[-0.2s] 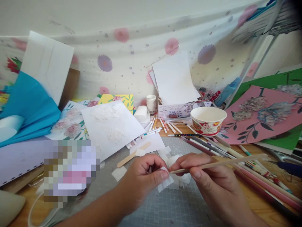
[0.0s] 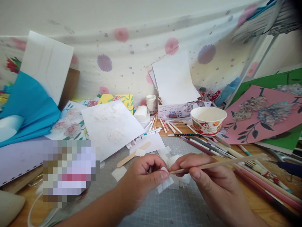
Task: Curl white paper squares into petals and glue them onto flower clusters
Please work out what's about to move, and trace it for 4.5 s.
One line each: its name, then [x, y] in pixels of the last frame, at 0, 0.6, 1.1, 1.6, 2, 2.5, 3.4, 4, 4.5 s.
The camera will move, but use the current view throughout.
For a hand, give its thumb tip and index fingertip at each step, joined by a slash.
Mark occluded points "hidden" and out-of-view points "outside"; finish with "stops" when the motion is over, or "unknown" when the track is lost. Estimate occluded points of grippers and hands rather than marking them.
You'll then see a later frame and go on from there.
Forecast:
long wooden stick: [218, 163] [216, 163] [216, 163] [216, 163] [215, 162] [216, 163] [215, 160] [202, 159] [210, 158]
small white paper square: [165, 180] [165, 182] [165, 182] [165, 182] [165, 182] [165, 183] [166, 178] [165, 173] [164, 180]
right hand: [190, 171]/[181, 171] [190, 170]/[180, 170] [189, 171]/[180, 171] [188, 171]/[180, 171] [188, 170]/[180, 170] [187, 170]/[179, 169] [189, 167]/[181, 166] [183, 166]/[175, 167] [191, 165]/[184, 163]

